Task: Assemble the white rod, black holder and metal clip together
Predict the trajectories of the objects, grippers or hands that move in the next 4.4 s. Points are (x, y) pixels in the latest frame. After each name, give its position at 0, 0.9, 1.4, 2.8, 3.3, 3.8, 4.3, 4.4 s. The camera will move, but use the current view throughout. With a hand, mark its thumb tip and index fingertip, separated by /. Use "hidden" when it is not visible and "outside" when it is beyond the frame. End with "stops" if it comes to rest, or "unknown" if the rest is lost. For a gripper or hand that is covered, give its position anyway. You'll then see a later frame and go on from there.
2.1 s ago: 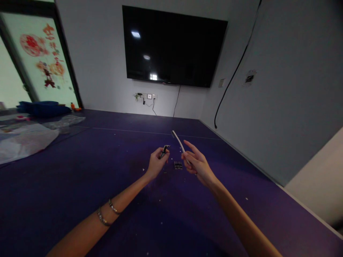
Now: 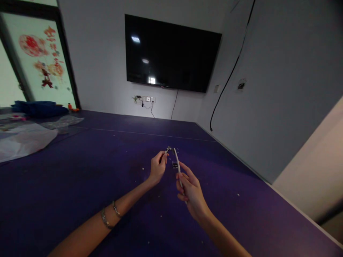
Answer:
white toothbrush-like rod: (178, 168) (180, 164) (179, 170) (177, 173) (181, 170) (189, 154) (184, 151) (183, 153)
right hand: (179, 171)/(179, 162) (180, 171)/(179, 162) (179, 172)/(179, 163) (177, 172)/(177, 163) (181, 171)/(181, 161) (192, 151)/(186, 157) (186, 148)/(190, 160) (185, 149)/(189, 161)

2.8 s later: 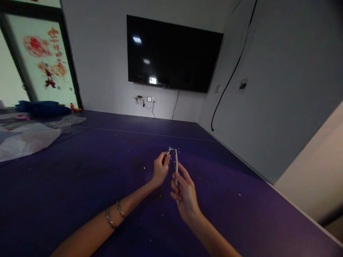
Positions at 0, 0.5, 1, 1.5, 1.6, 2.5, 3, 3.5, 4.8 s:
white toothbrush-like rod: (177, 173) (181, 170) (189, 154) (185, 151) (184, 153) (183, 155) (183, 157) (184, 157) (186, 156)
black and silver razor handle: (167, 154) (166, 153) (167, 156) (166, 155) (166, 155) (168, 157) (169, 157) (171, 160) (166, 157)
left hand: (170, 155)/(171, 158) (169, 153)/(171, 155) (173, 157)/(171, 161) (169, 155)/(169, 160) (169, 155)/(169, 161) (172, 157)/(171, 164) (173, 156)/(172, 163) (173, 159)/(173, 166) (169, 155)/(167, 164)
right hand: (177, 172)/(177, 163) (181, 171)/(181, 161) (192, 151)/(186, 157) (186, 148)/(190, 160) (185, 149)/(189, 161) (185, 152)/(188, 163) (185, 153)/(188, 164) (186, 153)/(187, 164) (188, 154)/(188, 165)

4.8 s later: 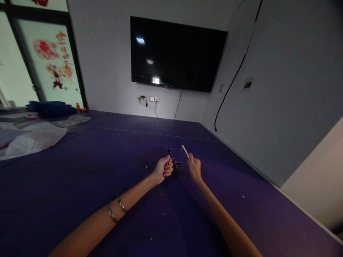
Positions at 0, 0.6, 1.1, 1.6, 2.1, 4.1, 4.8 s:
white toothbrush-like rod: (188, 156) (177, 164) (175, 166) (174, 171) (173, 174) (169, 175) (174, 168)
right hand: (191, 154)/(190, 165) (177, 159)/(172, 164) (176, 165)/(172, 168) (174, 169)/(171, 173) (174, 168)/(171, 174) (170, 173)/(165, 180) (174, 169)/(170, 176)

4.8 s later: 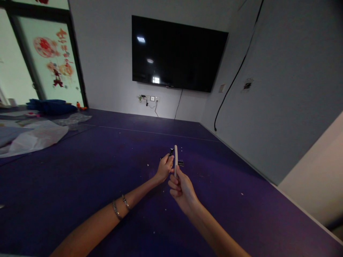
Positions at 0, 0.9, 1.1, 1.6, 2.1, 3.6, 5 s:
white toothbrush-like rod: (176, 166) (174, 172) (178, 165) (188, 153) (189, 147) (191, 151) (180, 158)
black and silver razor handle: (170, 155) (170, 155) (171, 155) (169, 154) (169, 155) (169, 156) (171, 166)
left hand: (174, 156)/(173, 161) (174, 155)/(173, 161) (175, 156)/(173, 161) (173, 154)/(171, 160) (173, 155)/(174, 159) (174, 156)/(172, 162) (173, 165)/(175, 168)
right hand: (176, 167)/(172, 174) (176, 170)/(171, 178) (177, 167)/(174, 173) (188, 155)/(183, 156) (191, 144)/(194, 154) (192, 150)/(198, 159) (180, 157)/(182, 163)

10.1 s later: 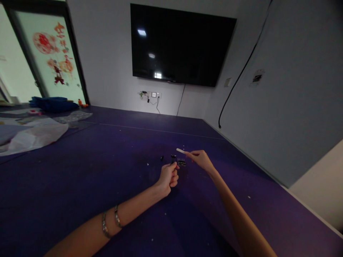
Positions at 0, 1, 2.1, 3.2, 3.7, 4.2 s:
white toothbrush-like rod: (186, 153) (177, 175) stops
black and silver razor handle: (173, 163) (170, 150) (171, 152) (171, 154) (174, 156) (176, 159)
small metal razor cartridge: (182, 163) hidden (180, 162) (179, 154) (181, 148) (178, 149)
left hand: (177, 161)/(177, 168) (175, 149)/(175, 156) (175, 153)/(174, 158) (175, 155)/(175, 160) (178, 159)/(177, 160) (181, 163)/(178, 163)
right hand: (186, 152)/(188, 160) (177, 167)/(179, 168) (183, 161)/(181, 162) (185, 157)/(180, 155) (185, 151)/(180, 148) (182, 151)/(177, 149)

